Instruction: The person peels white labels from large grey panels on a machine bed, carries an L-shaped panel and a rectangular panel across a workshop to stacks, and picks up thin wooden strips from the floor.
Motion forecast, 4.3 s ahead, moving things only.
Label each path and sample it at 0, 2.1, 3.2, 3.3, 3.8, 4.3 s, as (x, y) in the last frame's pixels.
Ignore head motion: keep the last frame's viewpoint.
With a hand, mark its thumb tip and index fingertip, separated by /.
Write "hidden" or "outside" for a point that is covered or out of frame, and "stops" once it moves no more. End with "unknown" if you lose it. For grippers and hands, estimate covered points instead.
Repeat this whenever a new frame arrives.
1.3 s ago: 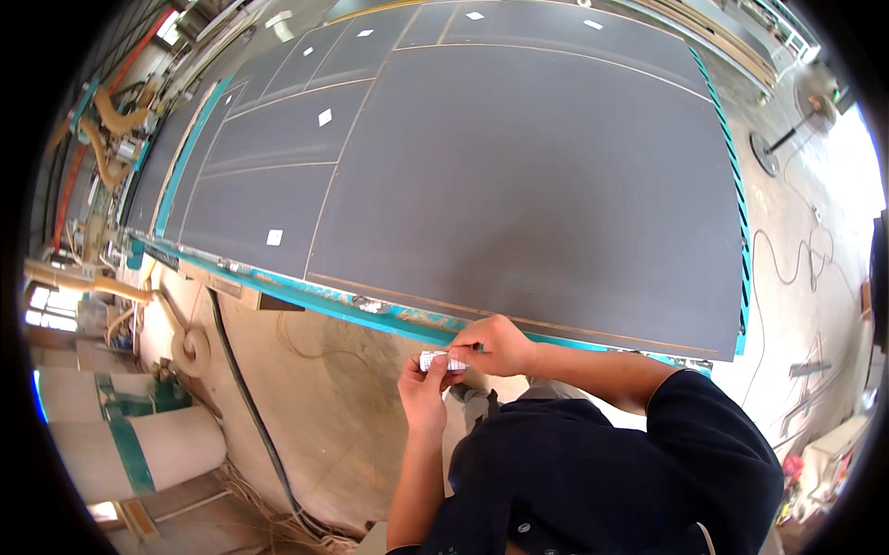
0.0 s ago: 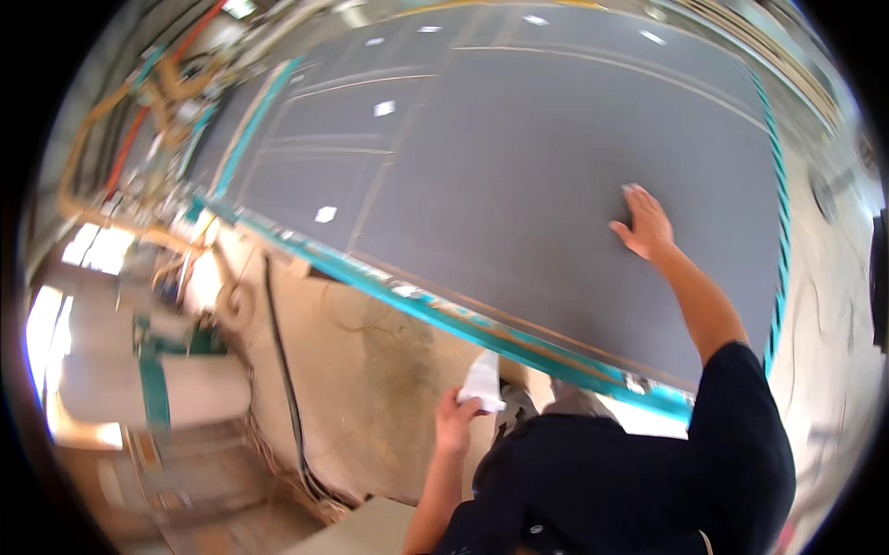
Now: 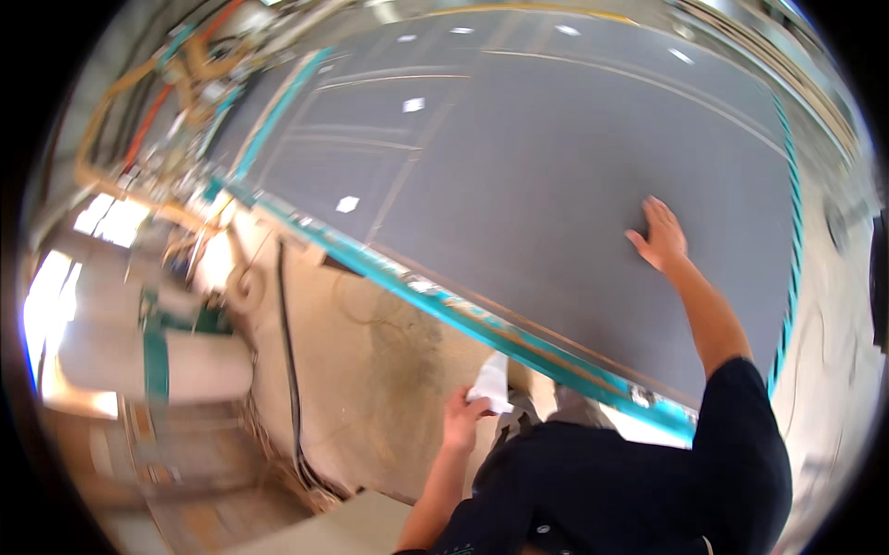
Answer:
small roll of white labels: (481, 402) outside hidden hidden hidden hidden
white backing paper strip: (492, 379) outside hidden hidden hidden hidden
left hand: (486, 398)/(484, 387) outside unknown

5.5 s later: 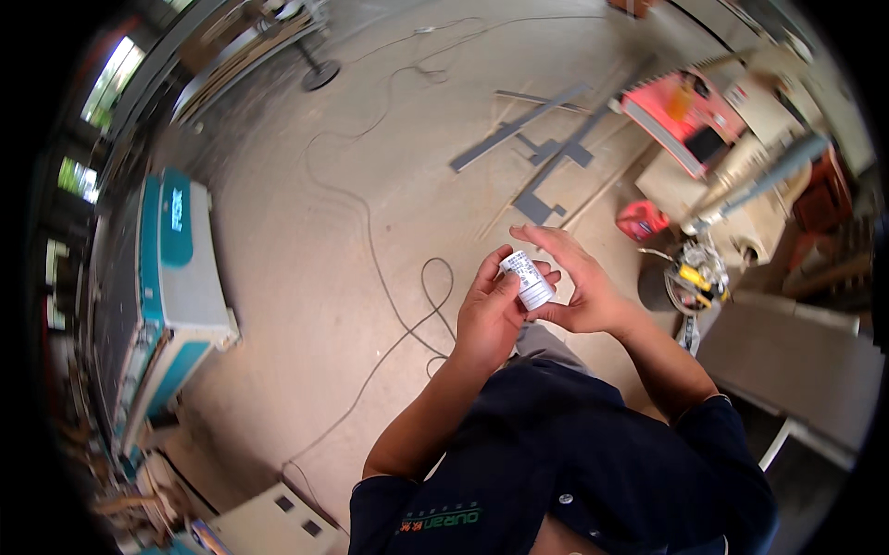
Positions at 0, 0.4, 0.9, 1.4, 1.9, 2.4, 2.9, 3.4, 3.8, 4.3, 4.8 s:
small roll of white labels: (526, 279) (325, 191) (209, 182) (190, 148) (176, 168) (163, 184) (168, 211) (162, 218) stops
left hand: (514, 274)/(522, 248) (335, 211)/(333, 203) (232, 197)/(223, 197) (210, 159)/(206, 157) (190, 171)/(191, 174) (172, 193)/(173, 194) (167, 248)/(170, 251) (161, 253)/(164, 255) (167, 225)/(169, 225) (171, 174)/(172, 177) (163, 162)/(163, 165)
right hand: (536, 309)/(528, 230) (367, 202)/(344, 162) (242, 179)/(230, 171) (214, 144)/(212, 139) (187, 165)/(187, 164) (174, 179)/(174, 179) (173, 209)/(174, 207) (177, 217)/(180, 214) (198, 196)/(202, 195) (234, 137)/(232, 136) (219, 129)/(222, 129)

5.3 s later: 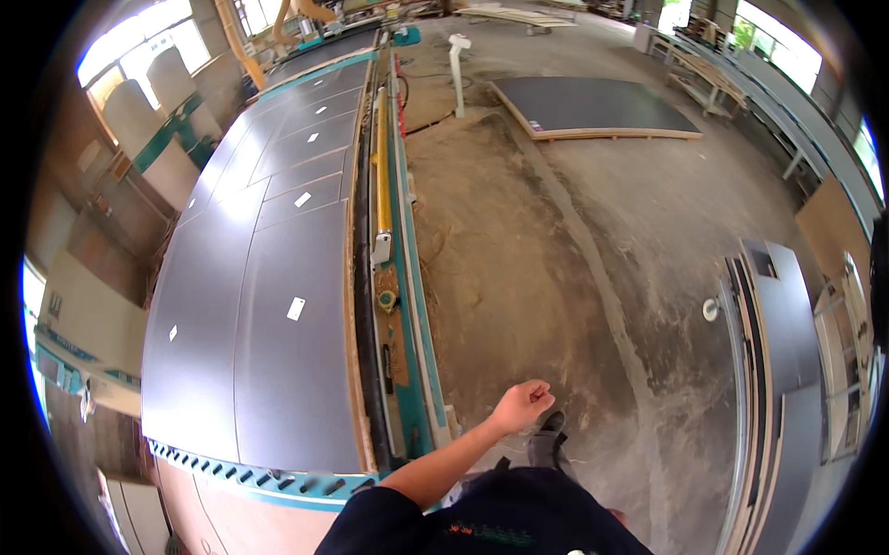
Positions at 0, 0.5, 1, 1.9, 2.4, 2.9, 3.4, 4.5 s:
left hand: (550, 397)/(544, 396) (478, 278)/(472, 280) (531, 156)/(527, 157) (453, 174)/(455, 175) (425, 127)/(427, 130) (443, 103)/(445, 109) (440, 100)/(442, 106) (368, 100)/(376, 101)
right hand: (604, 514)/(603, 513) (651, 294)/(650, 293) (616, 264)/(617, 265) (516, 102)/(517, 103) (482, 57)/(484, 55) (468, 45)/(470, 40) (438, 59)/(436, 59) (359, 74)/(359, 75)

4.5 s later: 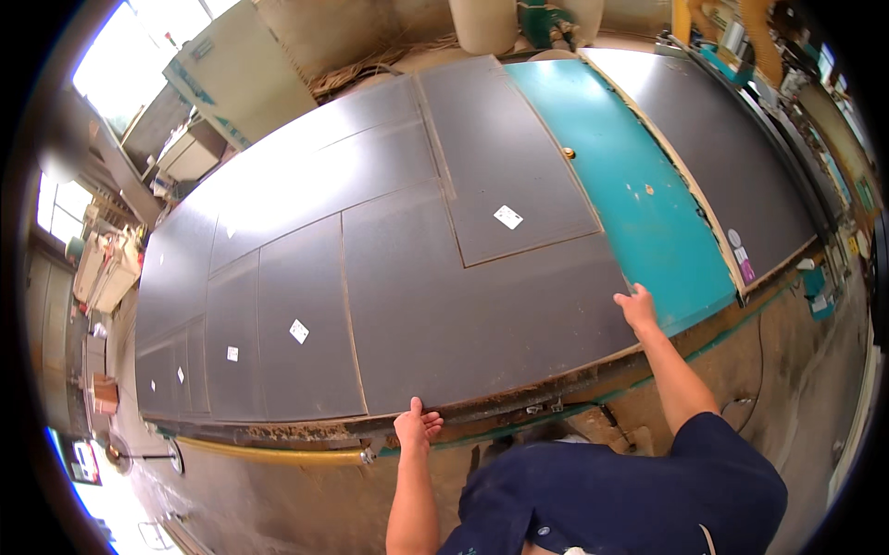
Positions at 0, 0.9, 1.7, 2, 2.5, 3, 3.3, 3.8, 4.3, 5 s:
L-shaped grey panel: (451, 312) (452, 325) (460, 326) (456, 324) (459, 319) (462, 300) (457, 302) (459, 302) (440, 255) (333, 250)
long thin wooden strip: (563, 150) (562, 133) (552, 119) (520, 117) stops
left hand: (415, 399)/(424, 412) (414, 406)/(423, 420) (417, 408)/(427, 422) (418, 410)/(428, 423) (422, 413)/(426, 414) (405, 409)/(418, 408) (392, 415)/(407, 412) (389, 397)/(400, 394) (362, 379)/(367, 370) (263, 472)/(252, 457)
right hand: (619, 295)/(634, 284) (594, 221)/(601, 220) (595, 206)/(600, 210) (616, 261)/(629, 255) (635, 317)/(641, 306) (644, 280)/(637, 291) (652, 272)/(646, 282) (661, 254)/(651, 263) (667, 213)/(653, 223) (625, 193)/(599, 196)

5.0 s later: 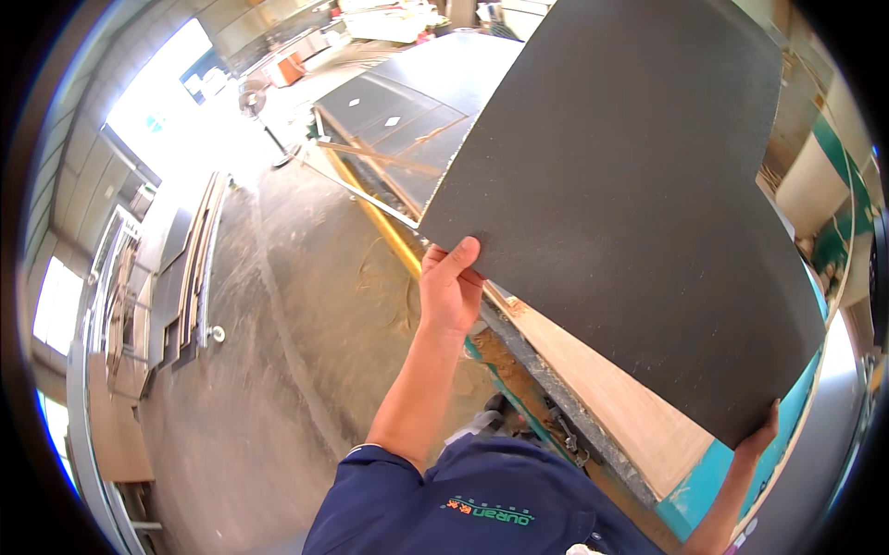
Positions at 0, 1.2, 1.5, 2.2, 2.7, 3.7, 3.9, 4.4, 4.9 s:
L-shaped grey panel: (646, 208) (210, 413) (220, 448) (238, 512) outside outside outside outside outside
long thin wooden strip: (847, 180) (847, 180) (847, 180) (238, 360) (313, 291) hidden hidden hidden hidden
thin wooden edge strip: (361, 194) (191, 531) outside hidden hidden outside outside hidden hidden
left hand: (466, 239)/(469, 223) (214, 511)/(216, 497) (228, 542)/(234, 537) outside outside outside outside outside outside
right hand: (777, 401)/(765, 384) (339, 321)/(345, 334) (311, 344)/(321, 356) (235, 362)/(241, 370) (306, 317)/(305, 322) (297, 450)/(315, 445) (295, 494)/(313, 490) outside outside

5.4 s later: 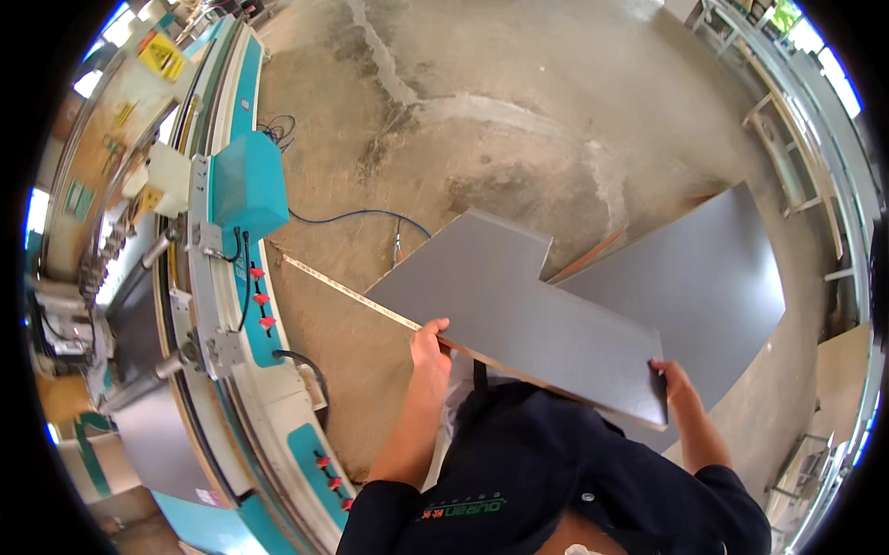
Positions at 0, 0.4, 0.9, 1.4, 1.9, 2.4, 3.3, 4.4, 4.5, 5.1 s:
L-shaped grey panel: (514, 308) (507, 200) (558, 95) (644, 47) (688, 65) (678, 71) (683, 36) outside outside outside
thin wooden edge strip: (347, 291) (344, 197) (431, 85) hidden hidden hidden hidden hidden hidden hidden
left hand: (448, 322)/(444, 320) (420, 217)/(417, 215) (482, 100)/(479, 103) (559, 38)/(559, 44) (536, 41)/(536, 44) (588, 20)/(587, 23) (614, 4)/(613, 5) outside outside outside
right hand: (653, 359)/(648, 367) (648, 235)/(631, 242) (653, 109)/(642, 114) (674, 63)/(673, 67) (702, 68)/(707, 73) (692, 76)/(698, 81) (686, 37)/(689, 40) outside outside outside

